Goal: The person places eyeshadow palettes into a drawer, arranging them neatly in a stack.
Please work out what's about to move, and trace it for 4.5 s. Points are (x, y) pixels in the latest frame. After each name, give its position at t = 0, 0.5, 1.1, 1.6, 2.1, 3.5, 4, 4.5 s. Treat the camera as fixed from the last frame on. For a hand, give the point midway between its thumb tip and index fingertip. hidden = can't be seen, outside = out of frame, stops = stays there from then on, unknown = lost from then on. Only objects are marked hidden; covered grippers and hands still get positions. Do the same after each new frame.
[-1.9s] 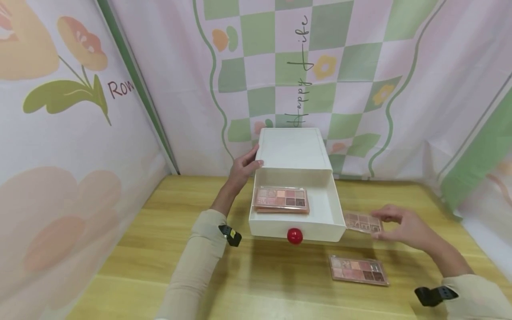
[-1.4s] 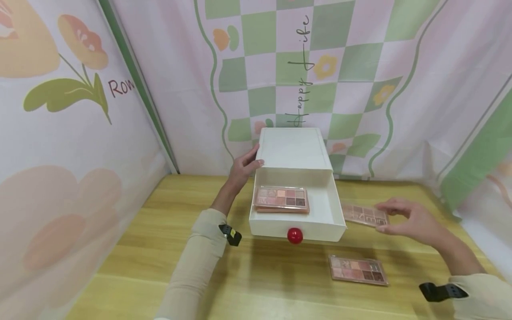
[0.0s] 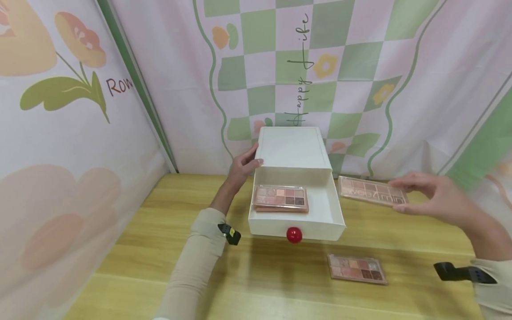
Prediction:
nude eyeshadow palette with lettering: (372, 191) (359, 187) (328, 185) (302, 186) (288, 188) (282, 193) stops
right hand: (404, 198) (390, 192) (356, 189) (330, 189) (316, 190) (317, 191) (336, 192) (362, 200)

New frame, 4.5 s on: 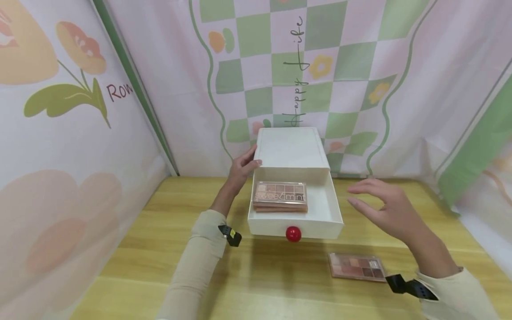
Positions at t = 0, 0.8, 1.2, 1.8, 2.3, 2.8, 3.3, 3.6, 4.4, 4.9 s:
pink and brown eyeshadow palette: (358, 268) (358, 268) (358, 268) (358, 268) (357, 267) (358, 268) (358, 268) (358, 268) (361, 258) (370, 246)
right hand: (358, 198) (389, 232) (388, 246) (385, 264) (380, 269) (380, 270) (382, 270) (382, 270) (388, 261) (400, 248)

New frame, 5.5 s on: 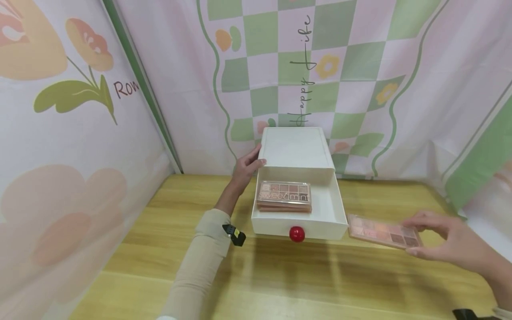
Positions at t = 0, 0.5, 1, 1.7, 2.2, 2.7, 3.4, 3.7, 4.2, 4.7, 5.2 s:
pink and brown eyeshadow palette: (385, 233) (388, 218) (380, 207) (342, 194) (308, 191) (291, 189) (284, 188) (286, 187) (280, 185) stops
right hand: (417, 237) (422, 223) (414, 210) (372, 199) (336, 194) (319, 192) (310, 192) (310, 192) (326, 189) (326, 227) (305, 272)

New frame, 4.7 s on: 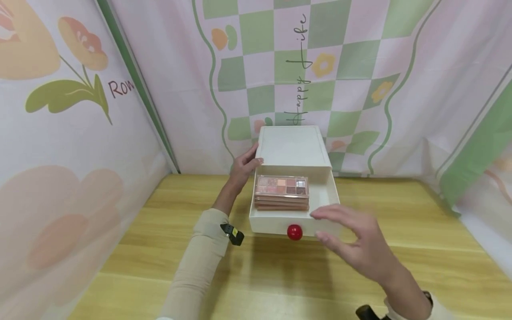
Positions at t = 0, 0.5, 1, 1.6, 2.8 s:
white drawer with red knob: (295, 204) (295, 204) (295, 204) (296, 204) (293, 184)
right hand: (323, 225) (303, 270) (298, 250) (299, 230) (298, 199)

